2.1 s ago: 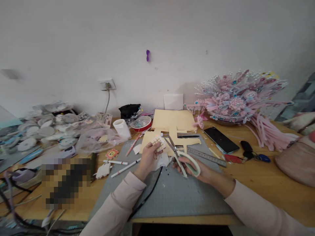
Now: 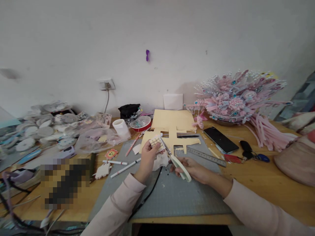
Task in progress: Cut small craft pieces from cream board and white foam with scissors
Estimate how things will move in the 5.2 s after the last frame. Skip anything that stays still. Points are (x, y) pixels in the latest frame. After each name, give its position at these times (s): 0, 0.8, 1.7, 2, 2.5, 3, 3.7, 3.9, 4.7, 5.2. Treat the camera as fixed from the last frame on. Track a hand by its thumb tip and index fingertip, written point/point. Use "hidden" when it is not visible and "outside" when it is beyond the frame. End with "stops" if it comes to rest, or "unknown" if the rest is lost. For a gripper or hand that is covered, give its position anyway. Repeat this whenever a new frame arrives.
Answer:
left hand: (161, 143)/(159, 140) (162, 143)/(160, 141) (161, 143)/(159, 141) (163, 144)/(161, 143) (165, 145)/(163, 144) (163, 144)/(161, 142) (166, 146)/(163, 145) stops
right hand: (175, 171)/(170, 168) (174, 175)/(171, 170) (178, 165)/(173, 168) (176, 166)/(175, 169) (171, 173)/(174, 169) (176, 163)/(174, 168) (172, 173)/(173, 168) (170, 173)/(173, 168) (173, 169)/(175, 169) (171, 170)/(174, 169)

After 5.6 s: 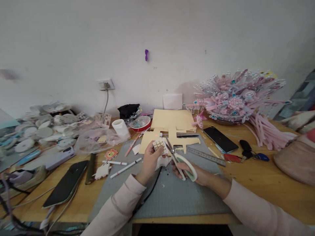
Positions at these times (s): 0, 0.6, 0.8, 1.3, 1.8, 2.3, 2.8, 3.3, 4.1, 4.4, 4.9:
white-handled scissors: (174, 155) (174, 156) (174, 156) (176, 156) (174, 156) (175, 155) (183, 148) (184, 148) (183, 149) (179, 151) (174, 154)
small cream board piece with grid pattern: (160, 146) (161, 146) (161, 146) (161, 146) (161, 146) (163, 150) (172, 158) (173, 154) (171, 153) (163, 146) (156, 143)
left hand: (164, 145)/(162, 145) (166, 148)/(163, 148) (166, 147)/(163, 148) (165, 147)/(163, 147) (166, 148)/(164, 147) (168, 150)/(166, 148) (178, 162)/(177, 158) (175, 155)/(174, 152) (174, 152)/(173, 151) (165, 145)/(164, 143) (159, 141)/(157, 141)
right hand: (176, 164)/(174, 168) (173, 169)/(175, 170) (171, 169)/(175, 170) (176, 160)/(174, 166) (173, 165)/(175, 170) (172, 163)/(175, 168) (174, 159)/(178, 155) (173, 158)/(179, 157) (173, 158)/(178, 156) (178, 157)/(176, 164) (177, 163)/(175, 168)

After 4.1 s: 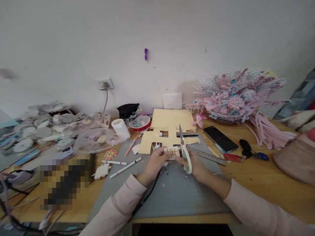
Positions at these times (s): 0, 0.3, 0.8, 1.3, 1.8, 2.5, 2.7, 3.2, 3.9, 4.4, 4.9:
white-handled scissors: (183, 148) (179, 151) (174, 153) stops
small cream board piece with grid pattern: (171, 153) (163, 145) (156, 142) stops
left hand: (174, 152)/(173, 151) (165, 144)/(164, 143) (159, 141)/(157, 140) stops
right hand: (173, 158)/(178, 156) (178, 157)/(176, 164) (177, 163)/(175, 168) (176, 163)/(175, 167) (175, 166)/(174, 169) (171, 169)/(172, 169) (174, 164)/(173, 169) (174, 166)/(174, 169) (173, 167)/(173, 168) (171, 172)/(173, 168) (174, 166)/(174, 169)

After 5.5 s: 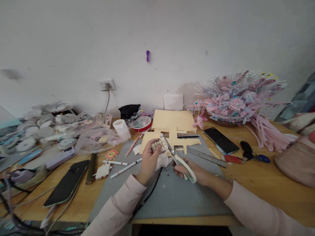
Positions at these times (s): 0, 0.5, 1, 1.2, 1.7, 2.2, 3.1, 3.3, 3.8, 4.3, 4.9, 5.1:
white-handled scissors: (175, 157) (175, 157) (175, 156) (176, 155) (175, 156) (175, 156) (184, 150) (185, 149) (183, 151) (184, 150) (183, 152) (178, 155)
small cream board piece with grid pattern: (159, 145) (162, 147) (162, 147) (161, 146) (163, 148) (164, 148) (168, 156) (171, 160) (173, 156) (173, 155) (166, 149) (161, 146)
left hand: (160, 144)/(159, 140) (163, 146)/(162, 141) (163, 146)/(162, 141) (163, 145)/(161, 141) (163, 147)/(163, 142) (164, 148)/(163, 143) (171, 154)/(166, 141) (176, 161)/(171, 143) (175, 156)/(169, 144) (180, 159)/(178, 157) (172, 149)/(171, 151) (167, 146)/(166, 148)
right hand: (173, 168)/(174, 170) (173, 167)/(175, 169) (174, 166)/(174, 169) (175, 165)/(173, 170) (173, 166)/(175, 170) (173, 165)/(177, 169) (174, 159)/(180, 158) (174, 160)/(180, 157) (174, 161)/(179, 158) (173, 161)/(181, 157) (179, 155)/(178, 162) (178, 162)/(175, 168)

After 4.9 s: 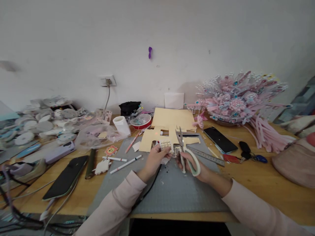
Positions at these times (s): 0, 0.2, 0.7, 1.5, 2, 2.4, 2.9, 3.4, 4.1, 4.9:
white-handled scissors: (183, 149) (178, 152) (173, 156) stops
small cream board piece with grid pattern: (166, 146) (161, 143) (155, 141) stops
left hand: (172, 147)/(170, 149) (167, 143)/(165, 145) (161, 140)/(159, 141) stops
right hand: (179, 153)/(177, 160) (178, 159)/(174, 165) (176, 163)/(174, 170) (173, 164)/(173, 169) (173, 162)/(173, 168) (172, 163)/(173, 169) (173, 161)/(172, 167) (177, 159)/(174, 167) (173, 163)/(173, 169) (173, 162)/(174, 168)

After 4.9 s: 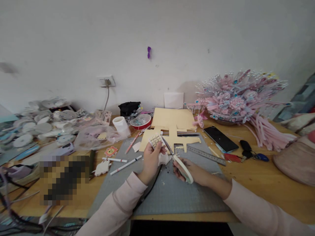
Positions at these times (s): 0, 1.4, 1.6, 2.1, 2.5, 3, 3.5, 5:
white-handled scissors: (175, 157) (182, 151) (182, 152) (186, 144) (179, 152) (175, 157) (175, 159) (174, 159)
small cream board piece with grid pattern: (156, 142) (176, 164) (178, 166) (178, 169) (178, 169) (178, 169) hidden hidden
small white foam piece: hidden (162, 143) (163, 143) (162, 143) (158, 138) stops
left hand: (162, 142)/(160, 143) (168, 146)/(162, 143) (169, 146)/(164, 144) (163, 143)/(164, 142) (160, 140)/(156, 139) (157, 141)/(157, 134) stops
right hand: (173, 162)/(175, 168) (173, 164)/(181, 161) (174, 164)/(181, 161) (183, 148)/(184, 155) (181, 157)/(178, 164) (176, 165)/(177, 170) (175, 166)/(177, 170) (174, 168)/(178, 171)

